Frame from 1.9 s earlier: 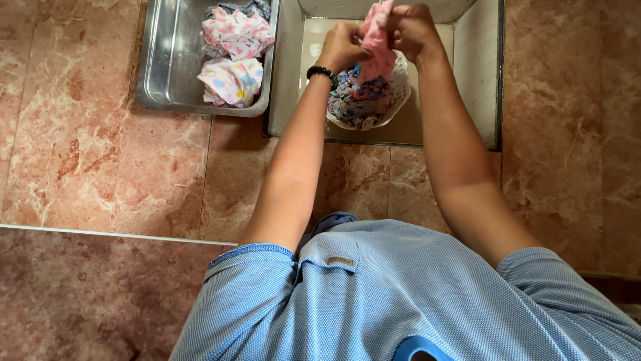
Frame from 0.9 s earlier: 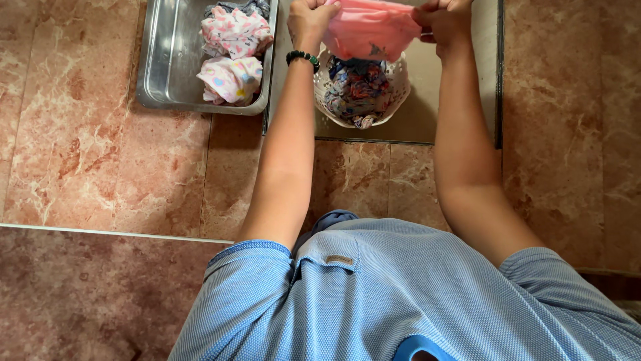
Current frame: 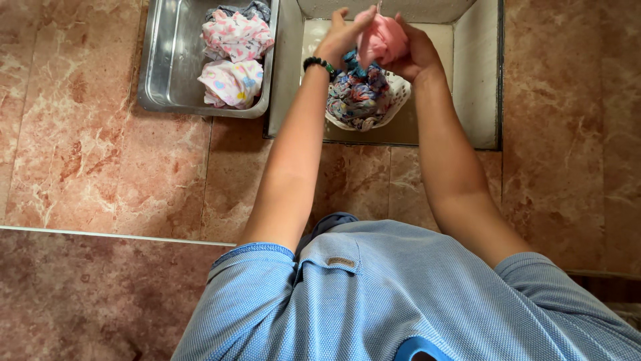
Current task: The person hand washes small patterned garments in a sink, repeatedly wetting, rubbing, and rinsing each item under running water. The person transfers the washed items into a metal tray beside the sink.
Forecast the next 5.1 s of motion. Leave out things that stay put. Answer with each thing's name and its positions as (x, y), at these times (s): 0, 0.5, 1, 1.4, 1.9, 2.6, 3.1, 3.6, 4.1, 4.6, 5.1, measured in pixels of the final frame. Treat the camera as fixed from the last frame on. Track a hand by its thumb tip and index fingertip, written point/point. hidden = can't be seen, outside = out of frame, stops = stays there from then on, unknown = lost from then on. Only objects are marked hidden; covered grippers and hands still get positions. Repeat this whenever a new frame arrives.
small pink garment: (383, 39) (370, 56) (363, 53) (359, 57) (358, 59) (353, 60) (334, 35) outside outside outside (249, 1)
left hand: (370, 11)/(368, 12) (377, 38)/(373, 31) (375, 18)/(379, 23) (364, 11)/(362, 28) (356, 18)/(359, 29) (354, 18)/(351, 27) (325, 36)/(300, 21) outside outside (266, 8)/outside (317, 40)/(325, 34)
right hand: (403, 14)/(378, 22) (371, 51)/(356, 41) (356, 69)/(355, 60) (351, 80)/(356, 73) (341, 66)/(351, 59) (337, 72)/(354, 45) (358, 58)/(347, 36) (367, 71)/(366, 53) (368, 85)/(367, 67) (367, 90)/(367, 71) (367, 91)/(366, 73)

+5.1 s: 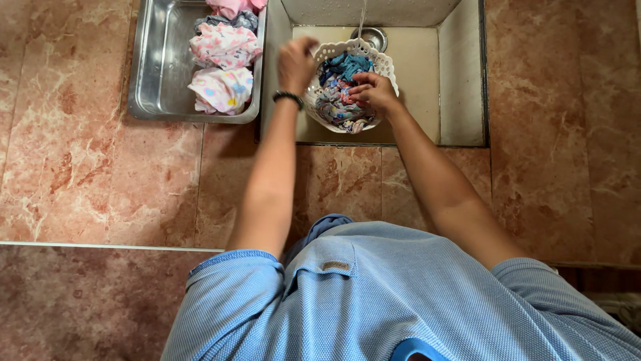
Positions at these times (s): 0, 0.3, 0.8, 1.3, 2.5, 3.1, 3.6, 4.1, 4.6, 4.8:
teal dotted underwear: (350, 66) (350, 66) (350, 71) (355, 78) (347, 77) (350, 68) (362, 62) (371, 55) stops
left hand: (305, 48)/(313, 41) (344, 109)/(341, 94) (340, 107)/(342, 100) (350, 73)/(339, 57) (335, 33)/(326, 39) (320, 29)/(319, 30) (339, 37)/(334, 26) (354, 12)/(351, 11) (333, 28)/(351, 26) (335, 25)/(353, 20)
right hand: (357, 96)/(355, 78) (362, 88)/(362, 71) (356, 80)/(363, 77) (352, 56)/(356, 51) (372, 53)/(375, 50) (387, 33)/(387, 33) (398, 22)/(401, 28) (398, 33)/(398, 25) (390, 45)/(396, 39) (393, 39)/(403, 33)

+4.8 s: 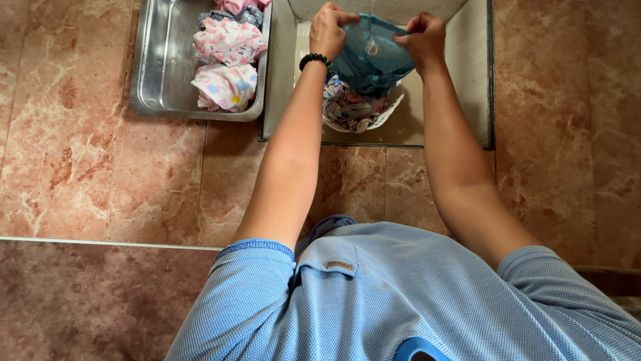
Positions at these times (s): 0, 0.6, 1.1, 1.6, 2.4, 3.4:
teal dotted underwear: (372, 55) (370, 58) (360, 51) (354, 42) (379, 44) (370, 45)
left hand: (338, 22)/(356, 16) (349, 21)/(361, 7) (340, 11)/(334, 17) (324, 6)/(327, 12) outside (339, 6)/(339, 7)
right hand: (396, 37)/(406, 31) (384, 47)/(398, 29) (364, 58)/(372, 42) (412, 16)/(409, 19) (441, 13)/(443, 26) (434, 4)/(430, 10)

